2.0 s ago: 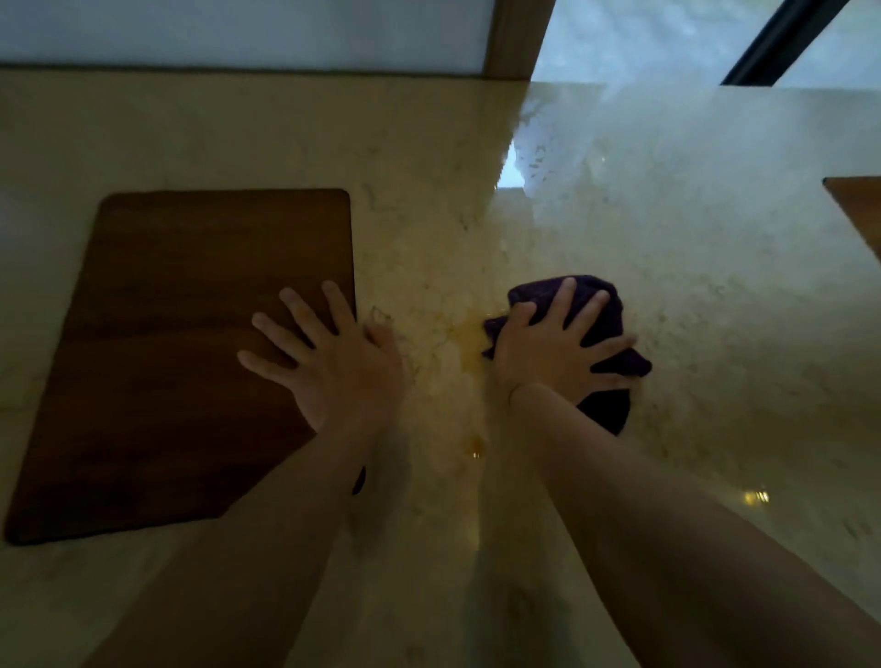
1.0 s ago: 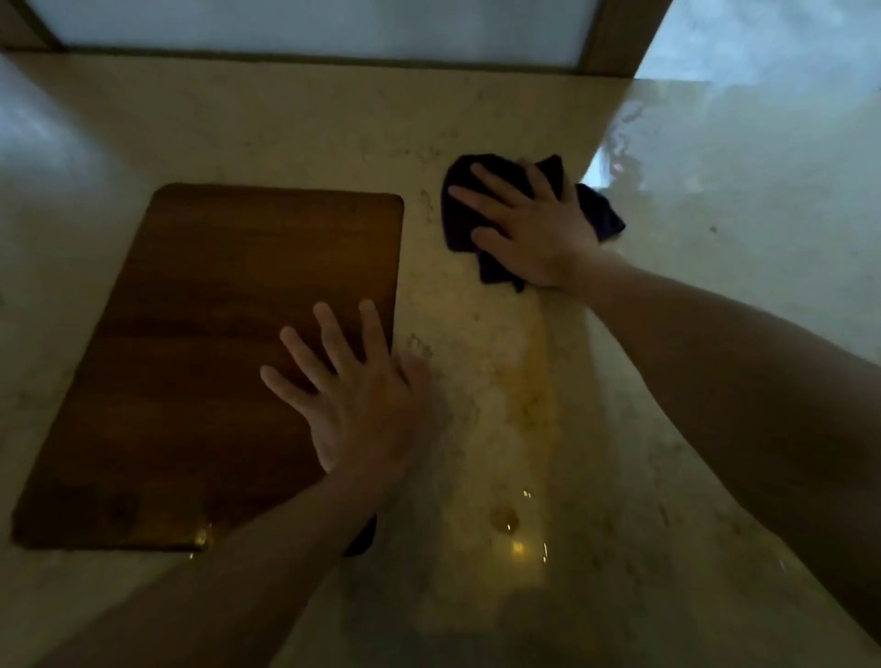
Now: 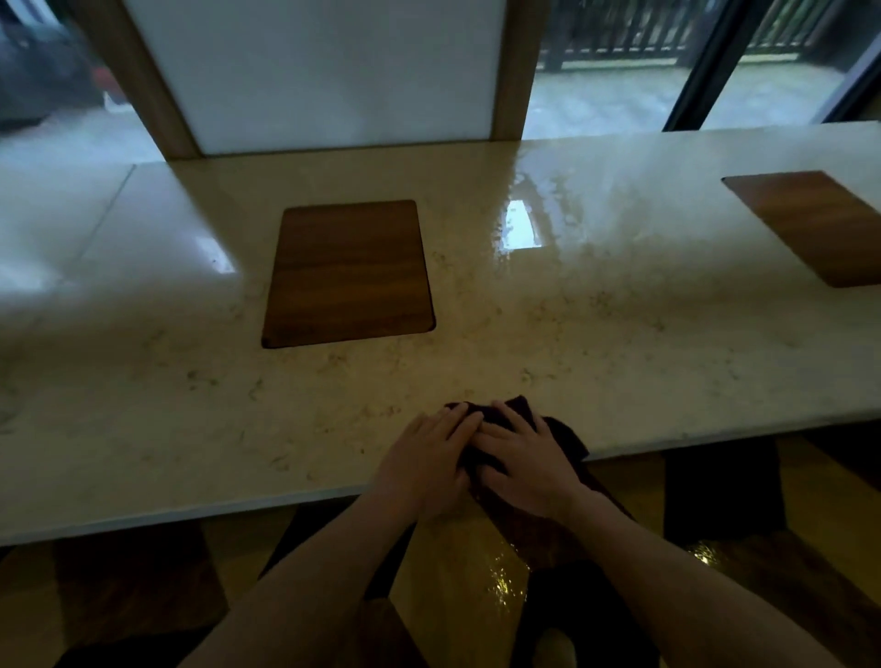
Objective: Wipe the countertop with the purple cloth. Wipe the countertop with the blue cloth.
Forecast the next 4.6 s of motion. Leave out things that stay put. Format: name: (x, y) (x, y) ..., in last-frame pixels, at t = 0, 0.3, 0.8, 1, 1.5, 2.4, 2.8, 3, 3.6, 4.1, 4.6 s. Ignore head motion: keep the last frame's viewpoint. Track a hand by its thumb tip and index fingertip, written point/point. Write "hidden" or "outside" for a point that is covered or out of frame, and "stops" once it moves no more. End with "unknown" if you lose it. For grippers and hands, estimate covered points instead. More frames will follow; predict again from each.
purple cloth: (512, 434) (508, 437) (568, 446) (702, 421) outside outside outside outside outside outside outside
left hand: (469, 461)/(472, 407) (488, 434)/(480, 394) (538, 446)/(531, 434) (663, 413)/(660, 408) outside outside outside outside outside outside outside
right hand: (481, 457)/(464, 422) (521, 440)/(534, 410) (613, 438)/(612, 422) (762, 418)/(754, 402) outside outside outside outside outside outside outside

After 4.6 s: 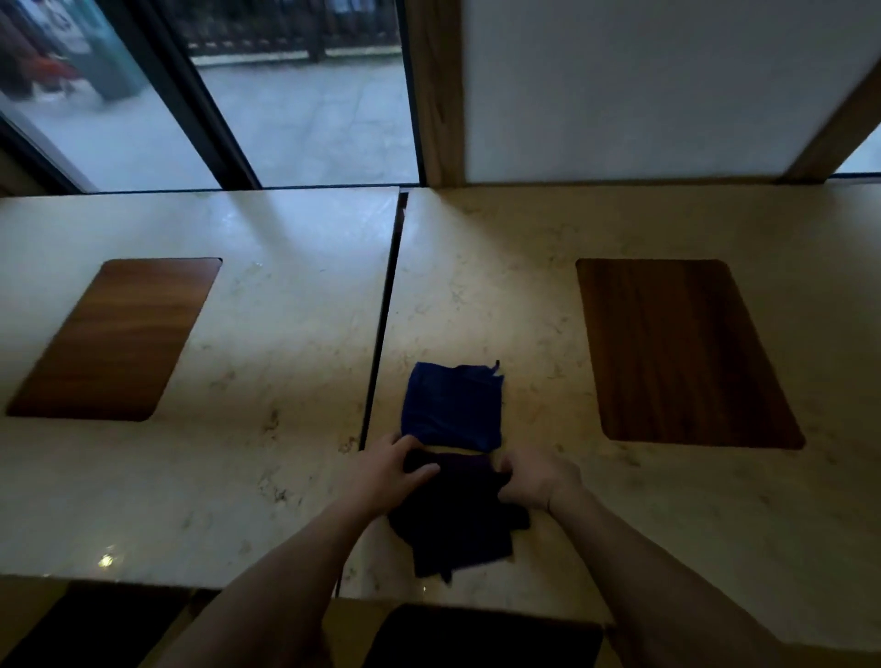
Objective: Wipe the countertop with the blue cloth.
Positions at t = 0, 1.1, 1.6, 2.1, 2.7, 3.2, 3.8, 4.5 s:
blue cloth: (453, 405) (447, 404) (404, 369) (314, 468) (225, 559) (264, 539) (282, 531) (319, 392)
left hand: (432, 459)/(423, 448) (417, 381)/(422, 364) (363, 347)/(375, 333) (269, 427)/(285, 413) (173, 513)/(190, 496) (226, 503)/(243, 489) (162, 411)/(175, 402) (169, 339)/(165, 319)
right hand: (496, 489)/(502, 484) (466, 388)/(475, 377) (434, 353)/(438, 338) (364, 444)/(355, 421) (274, 525)/(264, 501) (297, 511)/(301, 487) (227, 528)/(267, 478) (273, 385)/(304, 354)

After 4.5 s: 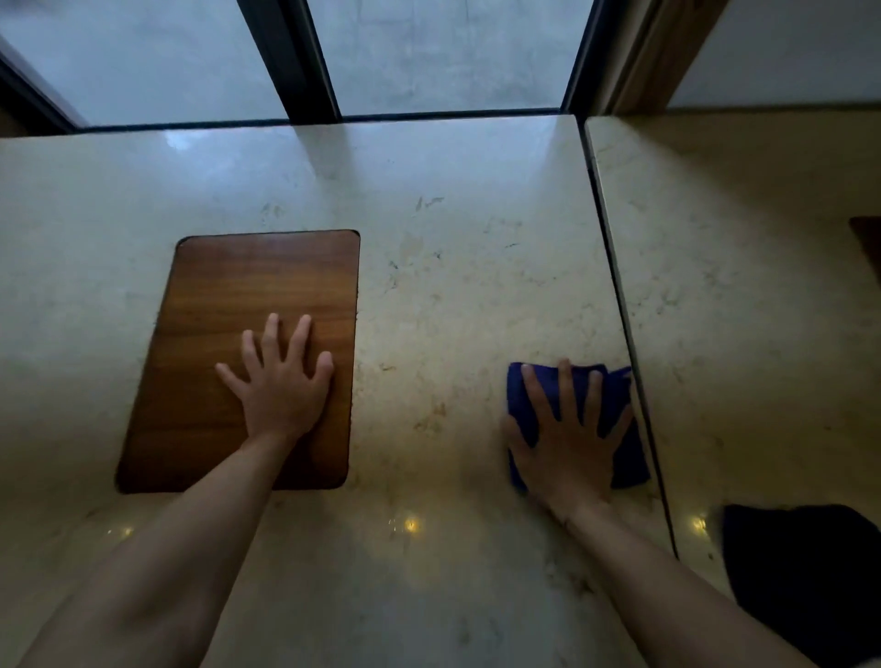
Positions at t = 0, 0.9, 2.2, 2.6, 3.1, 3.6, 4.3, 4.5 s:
blue cloth: (574, 424) (546, 137) outside outside (501, 515) (461, 232) (348, 184) (322, 267)
left hand: (328, 357)/(305, 325) (330, 359)/(305, 324) (325, 355)/(308, 320) (327, 358)/(308, 321) (327, 358)/(308, 321) (337, 364)/(316, 329) (318, 354)/(316, 328) (252, 358)/(266, 339)
right hand: (508, 418)/(535, 370) (496, 122)/(516, 105) outside/(405, 614) (446, 658)/(481, 591) (452, 481)/(482, 434) (417, 216)/(438, 186) (311, 198)/(301, 175) (291, 290)/(270, 265)

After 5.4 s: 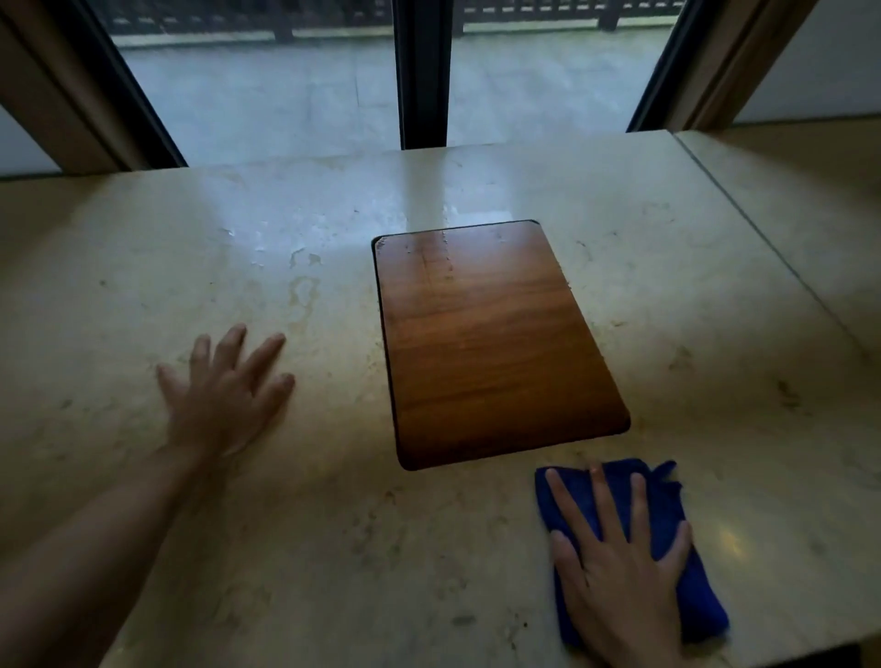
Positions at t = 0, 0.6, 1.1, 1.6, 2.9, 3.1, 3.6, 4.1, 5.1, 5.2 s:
blue cloth: (625, 551) (526, 265) (470, 161) (450, 189) (516, 614) (494, 550) (439, 270) (405, 161) (426, 542) (455, 649)
left hand: (286, 373)/(273, 333) (292, 368)/(276, 358) (295, 369)/(277, 350) (289, 370)/(277, 349) (283, 372)/(276, 332) (282, 370)/(274, 331) (291, 382)/(284, 347) (295, 384)/(282, 340) (282, 370)/(274, 329) (284, 372)/(277, 330)
right hand: (551, 526)/(561, 471) (483, 248)/(486, 216) (431, 152)/(427, 140) (414, 188)/(403, 168) (411, 642)/(449, 528) (416, 561)/(425, 489) (395, 255)/(401, 223) (366, 148)/(365, 142) (376, 584)/(363, 521) (389, 667)/(383, 588)

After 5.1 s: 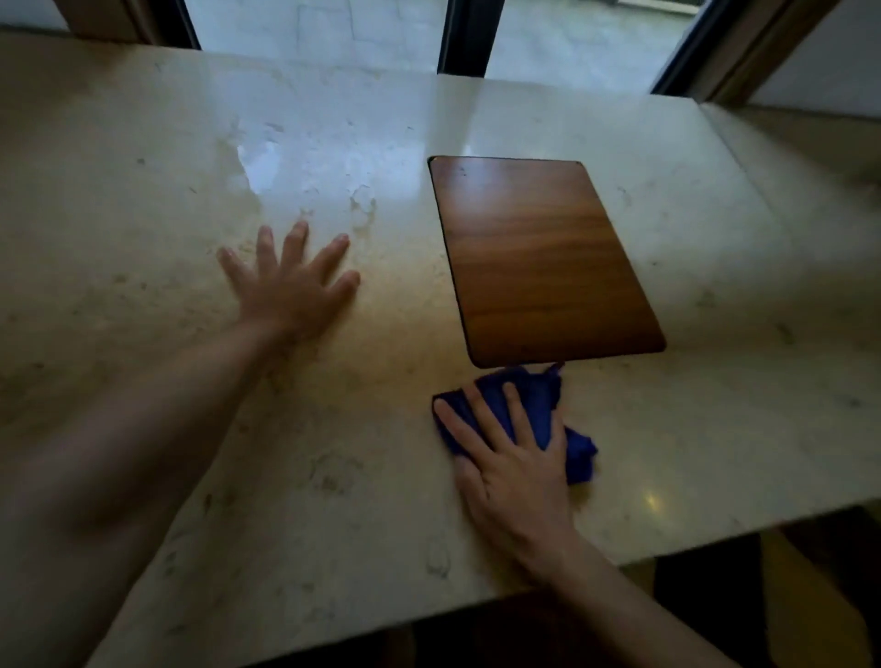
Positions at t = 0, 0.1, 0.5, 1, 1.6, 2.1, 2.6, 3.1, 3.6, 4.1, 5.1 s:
blue cloth: (512, 427) (541, 513) (472, 537) (438, 308) (413, 98) (377, 85) (371, 164) (421, 495) (374, 543) (357, 178) (283, 135)
left hand: (354, 270)/(339, 232) (358, 272)/(342, 233) (358, 273)/(342, 233) (205, 215)/(195, 180) (195, 235)/(192, 195) (183, 232)/(180, 190) (187, 220)/(184, 187) (119, 276)/(115, 267) (87, 241)/(88, 211) (92, 245)/(92, 217) (94, 241)/(95, 209)
right hand: (462, 463)/(450, 409) (477, 531)/(468, 467) (392, 524)/(399, 466) (376, 274)/(381, 234) (366, 73)/(373, 58) (336, 74)/(349, 57) (329, 172)/(322, 143) (357, 514)/(362, 443) (305, 485)/(358, 444) (307, 157)/(327, 129) (235, 138)/(224, 108)

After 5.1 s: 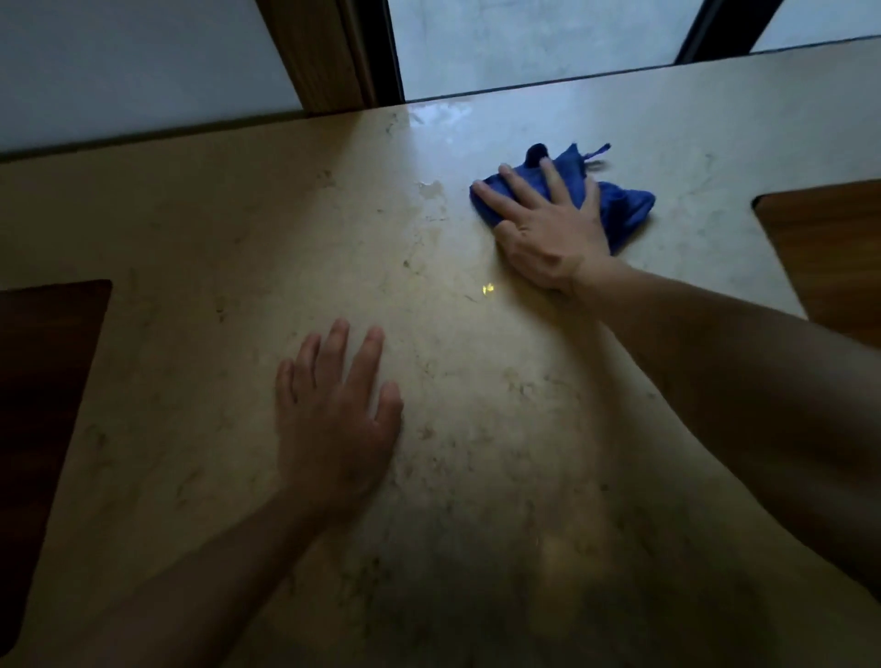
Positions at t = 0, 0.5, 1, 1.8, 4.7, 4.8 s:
blue cloth: (559, 204) outside outside (629, 440) (540, 438) (524, 321)
left hand: (388, 384)/(372, 333) (384, 391)/(371, 337) (393, 390)/(378, 337) (391, 393)/(378, 337) (197, 353)/(187, 314) (206, 356)/(195, 315)
right hand: (502, 218)/(481, 179) outside/(588, 634) outside (559, 383)/(610, 348) (456, 308)/(509, 289) (452, 254)/(496, 233)

